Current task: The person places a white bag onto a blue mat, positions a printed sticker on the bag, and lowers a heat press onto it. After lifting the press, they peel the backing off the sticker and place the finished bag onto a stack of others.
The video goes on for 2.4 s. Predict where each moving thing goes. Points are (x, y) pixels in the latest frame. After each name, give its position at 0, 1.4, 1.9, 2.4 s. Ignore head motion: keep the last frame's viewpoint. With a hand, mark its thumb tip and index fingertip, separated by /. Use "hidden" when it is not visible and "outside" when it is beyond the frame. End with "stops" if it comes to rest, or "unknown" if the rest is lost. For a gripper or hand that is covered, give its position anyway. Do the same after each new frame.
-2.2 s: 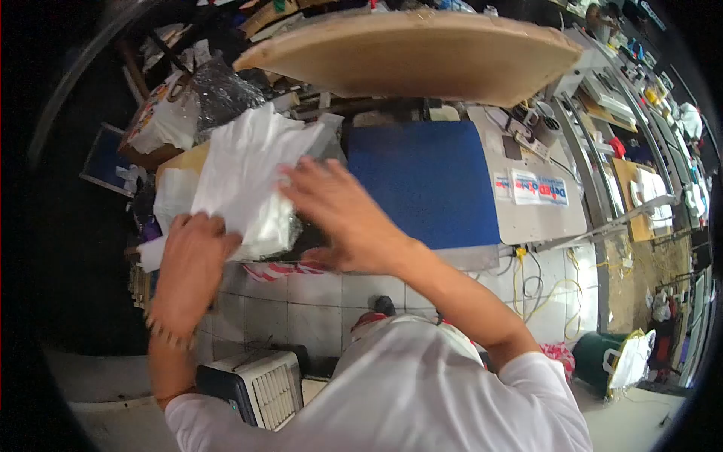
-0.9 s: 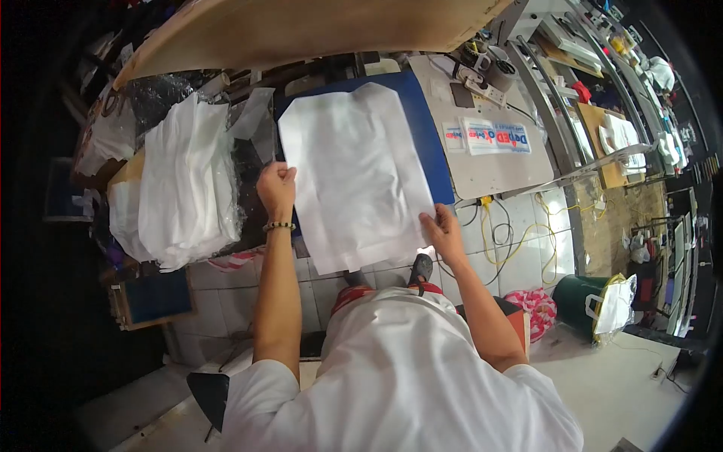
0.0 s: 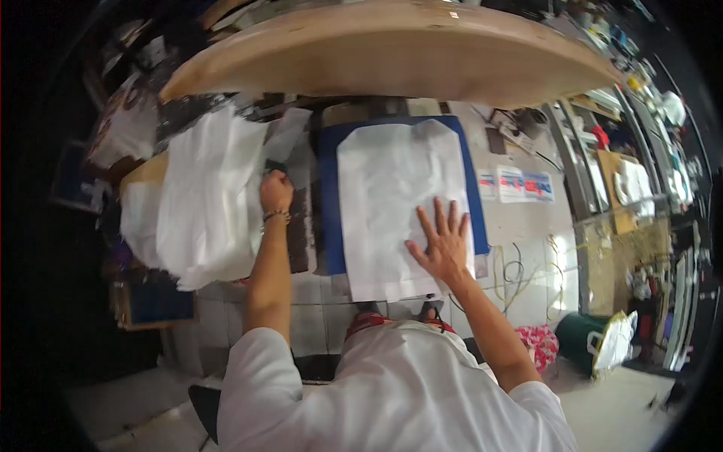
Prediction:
clear logo transfer sheet: (525, 185) (518, 187) (415, 224) (417, 203)
left hand: (282, 178)/(279, 174) (422, 229)/(414, 196) (398, 206)/(389, 194) (415, 189)/(421, 177)
right hand: (410, 239)/(422, 205) (522, 187)/(524, 188) (441, 269)/(438, 267) (435, 232)/(438, 211)

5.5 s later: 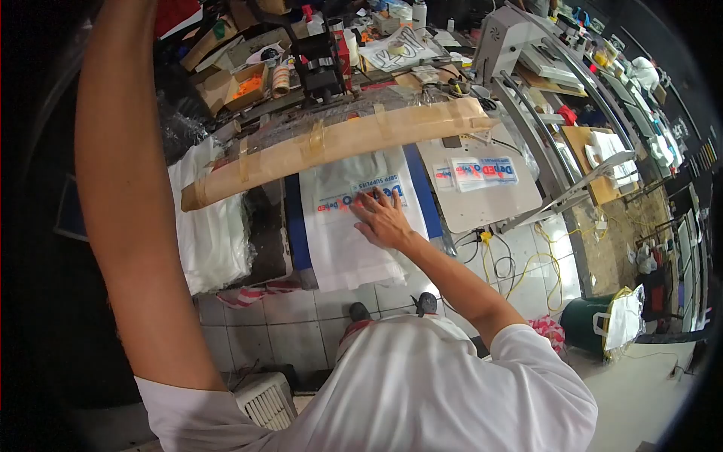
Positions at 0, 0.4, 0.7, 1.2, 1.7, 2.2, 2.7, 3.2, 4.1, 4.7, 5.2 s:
heat press upper platen with handle: hidden (339, 160) (376, 199) (356, 202) (352, 200) (356, 196) (355, 194) (354, 194) (339, 201) (330, 129) (324, 77)

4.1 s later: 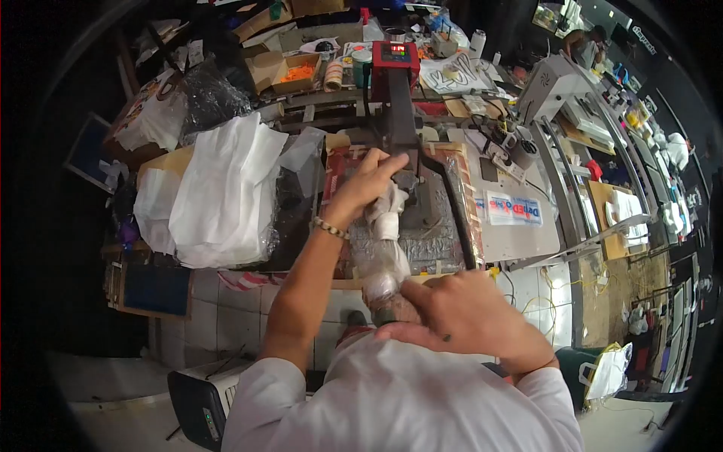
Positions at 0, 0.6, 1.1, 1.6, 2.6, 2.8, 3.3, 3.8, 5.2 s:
heat press upper platen with handle: (398, 209) (398, 142) (397, 88) stops
dark rubbing pad: hidden hidden (289, 188) (449, 210) (372, 220) (444, 213) (434, 193) (385, 217) (294, 189)

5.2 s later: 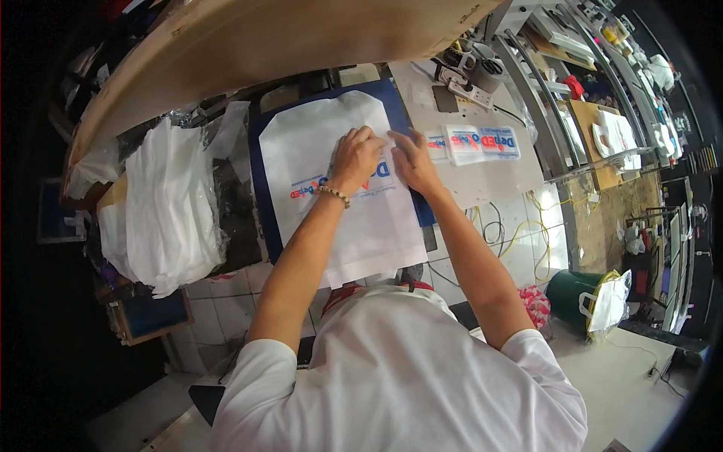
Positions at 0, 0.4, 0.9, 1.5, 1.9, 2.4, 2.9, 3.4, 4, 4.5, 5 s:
white fabric bag: (342, 188) (342, 188) (342, 188) (342, 188) (331, 198) (512, 328) (454, 403) (454, 403) hidden hidden hidden
white fabric bag: (172, 206) (172, 206) (172, 206) (172, 206) (172, 206) (172, 206) (170, 207) (160, 214) (243, 331) (339, 202) (330, 197)
clear logo transfer sheet: (339, 181) (339, 181) (344, 183) (283, 239) hidden hidden hidden hidden hidden hidden hidden
left hand: (379, 146)/(384, 138) (379, 151)/(381, 146) (356, 197)/(358, 195) (288, 301)/(285, 298) (271, 309)/(269, 296) (165, 215)/(154, 202) (174, 225)/(161, 225) (124, 230)/(123, 225) (182, 291)/(179, 281) (345, 119)/(342, 92) (297, 199)/(266, 180)
right hand: (394, 147)/(391, 129) (392, 148)/(391, 129) (391, 148)/(392, 129) (393, 176)/(410, 157) (405, 242)/(422, 233) (494, 365)/(504, 360) (456, 410)/(463, 410) (469, 279)/(473, 274) (322, 347)/(294, 324) (392, 259)/(392, 259) (349, 292)/(350, 266)

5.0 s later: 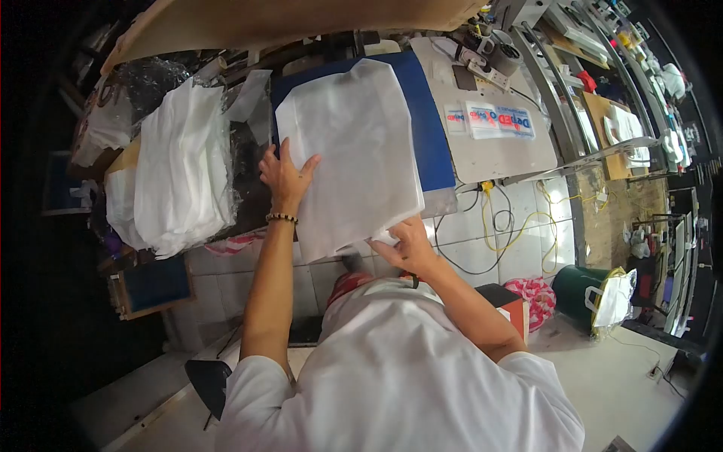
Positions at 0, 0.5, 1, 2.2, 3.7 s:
white fabric bag: (350, 158) (365, 157) (364, 150) stops
clear logo transfer sheet: (500, 120) (500, 120) (500, 120) (500, 121) (360, 135)
left hand: (318, 156)/(287, 136) (300, 135)/(283, 124) (302, 124)/(289, 117) (372, 150)/(349, 115) (318, 143)/(309, 127)
right hand: (368, 246)/(371, 218) (432, 215)/(435, 217) (435, 189)/(449, 186) (469, 125)/(478, 120) (371, 166)/(373, 138)

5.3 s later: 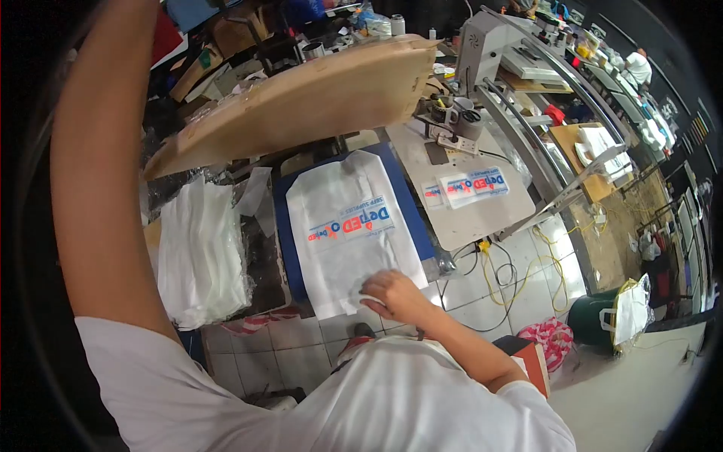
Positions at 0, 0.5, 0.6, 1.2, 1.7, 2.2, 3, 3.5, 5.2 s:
heat press upper platen with handle: hidden hidden hidden (349, 222) (358, 230) (357, 225) (364, 220) (363, 220) (336, 176)

